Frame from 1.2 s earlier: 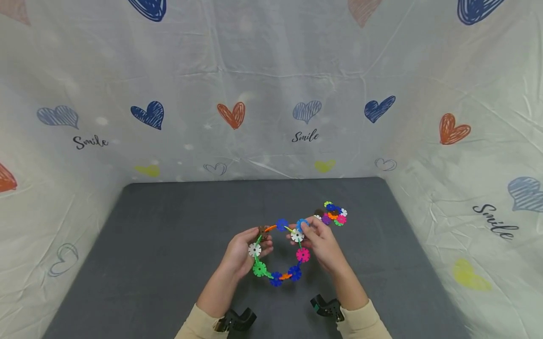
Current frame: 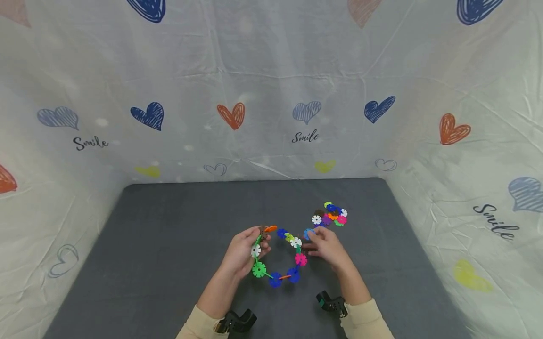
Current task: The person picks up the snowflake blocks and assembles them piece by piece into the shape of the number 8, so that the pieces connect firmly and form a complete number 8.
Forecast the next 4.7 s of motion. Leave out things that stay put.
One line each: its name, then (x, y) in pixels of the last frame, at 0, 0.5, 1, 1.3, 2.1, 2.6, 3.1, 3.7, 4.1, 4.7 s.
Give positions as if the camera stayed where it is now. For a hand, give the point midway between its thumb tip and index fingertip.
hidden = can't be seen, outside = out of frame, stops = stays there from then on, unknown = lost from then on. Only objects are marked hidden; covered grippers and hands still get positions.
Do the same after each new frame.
multicolored snowflake block ring: (278, 256) (281, 260) (275, 249) (276, 247) (281, 255) (271, 249) (257, 244) (257, 242) (263, 231) (262, 225)
light blue snowflake block: (307, 234) hidden hidden hidden hidden hidden (319, 236) (312, 236) (290, 239) (288, 241)
left hand: (260, 227) (266, 231) (268, 233) (268, 234) (270, 236) (257, 226) (244, 227) (275, 250) (278, 243) (281, 244)
right hand: (307, 236) (295, 230) (286, 235) (288, 235) (287, 238) (300, 224) (318, 232) (310, 240) (291, 240) (292, 243)

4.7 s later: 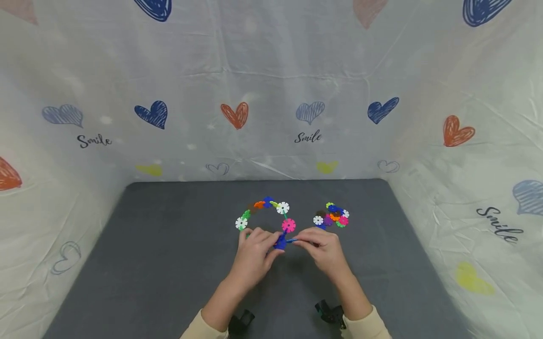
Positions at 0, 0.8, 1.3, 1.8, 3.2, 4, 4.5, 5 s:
multicolored snowflake block ring: (265, 225) (261, 232) (264, 231) (278, 249) (258, 218) (256, 218) (272, 252) (277, 258)
light blue snowflake block: (290, 241) (284, 237) (269, 224) (277, 235) (284, 236) (279, 237) (290, 244) (286, 244)
dark blue snowflake block: (322, 227) (322, 227) (322, 227) (318, 230) (290, 232) (286, 234) (291, 232) (284, 233)
left hand: (283, 244) (279, 241) (267, 228) (272, 236) (277, 238) (275, 238) (276, 232) (280, 235)
right hand: (294, 243) (298, 232) (321, 226) (319, 234) (289, 236) (286, 237) (293, 231) (305, 222)

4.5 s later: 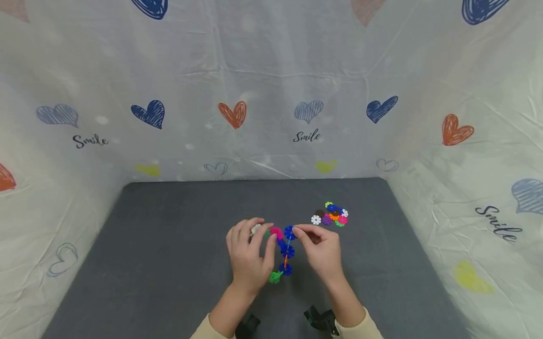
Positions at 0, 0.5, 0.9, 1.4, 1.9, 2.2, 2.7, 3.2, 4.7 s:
multicolored snowflake block ring: (271, 252) (276, 259) (263, 254) (257, 253) (260, 257) (260, 256) (258, 258) (263, 265) (269, 255)
light blue snowflake block: (288, 244) (284, 244) (275, 238) (273, 240) (274, 239) (273, 238) (275, 243) (276, 249) (273, 244)
dark blue snowflake block: (290, 233) (283, 234) (275, 230) (276, 231) (274, 229) (274, 228) (276, 234) (280, 239) (267, 239)
white snowflake block: (316, 219) (316, 219) (316, 219) (314, 221) (314, 222) (312, 224) (288, 230) (287, 233) (271, 230)
left hand: (275, 232) (279, 236) (271, 230) (271, 229) (269, 230) (269, 230) (273, 235) (276, 240) (266, 225)
right hand: (291, 231) (304, 222) (316, 217) (313, 221) (314, 224) (310, 225) (291, 233) (291, 235) (326, 216)

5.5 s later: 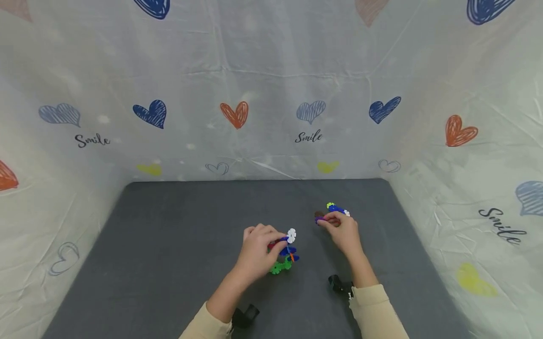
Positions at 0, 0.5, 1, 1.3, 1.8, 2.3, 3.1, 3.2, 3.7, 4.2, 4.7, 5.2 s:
multicolored snowflake block ring: (280, 256) (264, 261) (258, 267) (259, 271) (275, 268) (285, 272) (279, 256) (279, 256) (272, 257) (262, 268) (256, 278) (258, 278)
light blue snowflake block: hidden hidden hidden hidden (285, 250) (286, 252) (273, 236) (273, 236) (270, 240) (265, 246) (263, 253) (264, 254)
dark blue snowflake block: (284, 241) (281, 237) (279, 243) (281, 248) (284, 242) (280, 244) (265, 231) (265, 231) (264, 233) (264, 237) (265, 243) (266, 243)
white snowflake block: (291, 234) (286, 230) (285, 236) (287, 239) (287, 233) (281, 235) (263, 223) (263, 223) (263, 225) (266, 229) (269, 233) (270, 234)
purple snowflake block: (322, 221) (302, 227) (296, 231) (295, 234) (293, 223) (284, 226) (259, 212) (260, 213) (263, 216) (272, 220) (278, 227) (278, 228)
pink snowflake block: hidden hidden hidden hidden hidden hidden (345, 221) (345, 221) (341, 216) (298, 219) (288, 223) (288, 226)
left hand: (286, 241) (279, 236) (279, 241) (280, 243) (283, 238) (280, 226) (258, 216) (258, 216) (260, 218) (267, 221) (273, 225) (273, 225)
right hand: (319, 221) (300, 226) (294, 230) (293, 232) (295, 223) (294, 221) (346, 217) (346, 218) (339, 217) (299, 220) (289, 227) (289, 229)

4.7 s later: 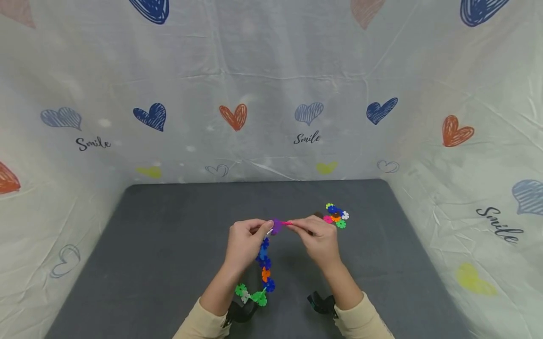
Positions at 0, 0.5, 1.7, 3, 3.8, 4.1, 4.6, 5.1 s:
multicolored snowflake block ring: (255, 278) (257, 278) (268, 265) (261, 261) (266, 260) stops
light blue snowflake block: (262, 253) (264, 254) (268, 246) (262, 242) (269, 249) (269, 247) (271, 249) (276, 246)
pink snowflake block: (287, 223) (286, 227) (271, 216) (270, 216) (283, 226) stops
green snowflake block: (341, 224) (341, 224) (341, 224) (333, 223) (298, 221) (297, 220) (295, 220) (290, 216)
left hand: (272, 225) (272, 225) (264, 216) (265, 224) (276, 232) (277, 230) (280, 232) (286, 220)
right hand: (287, 227) (287, 229) (323, 216) (332, 226) (299, 221) (298, 222) (296, 223) (297, 212)

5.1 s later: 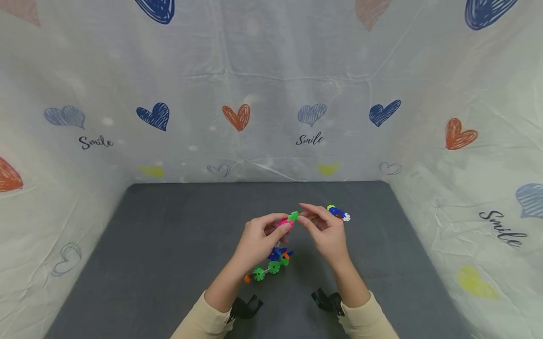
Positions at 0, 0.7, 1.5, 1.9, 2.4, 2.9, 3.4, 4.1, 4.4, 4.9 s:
multicolored snowflake block ring: (269, 261) (292, 262) (289, 268) (292, 272) (281, 278) (279, 279) (282, 282) (290, 269) stops
light blue snowflake block: (278, 247) (283, 244) (279, 246) (283, 250) (277, 255) (276, 257) (279, 259) (279, 248) stops
dark blue snowflake block: hidden (274, 242) (272, 245) (274, 248) (270, 250) stops
white snowflake block: hidden (267, 234) (267, 238) (269, 240) (266, 242) (266, 245) (269, 245) (264, 242) stops
purple snowflake block: (272, 227) (265, 226) (264, 232) (266, 231) (268, 232) (269, 235) (271, 236) (259, 235) stops
pink snowflake block: (286, 223) (266, 218) (267, 223) (267, 224) (271, 224) (272, 225) (274, 227) (259, 227) (258, 228) (261, 231)
green snowflake block: (294, 217) (267, 208) (269, 213) (271, 214) (276, 216) (277, 218) (279, 218) (259, 216) (259, 218) (265, 219)
white snowflake block: (346, 217) (346, 217) (334, 217) (304, 214) (288, 215) (286, 217) (288, 218) (266, 210) (266, 213) (272, 216)
left hand: (288, 221) (265, 212) (265, 215) (266, 216) (270, 217) (272, 218) (274, 219) (254, 219) (255, 219) (263, 219)
right hand: (299, 214) (346, 212) (333, 217) (305, 215) (288, 218) (287, 219) (285, 219) (334, 216) (328, 220) (328, 226)

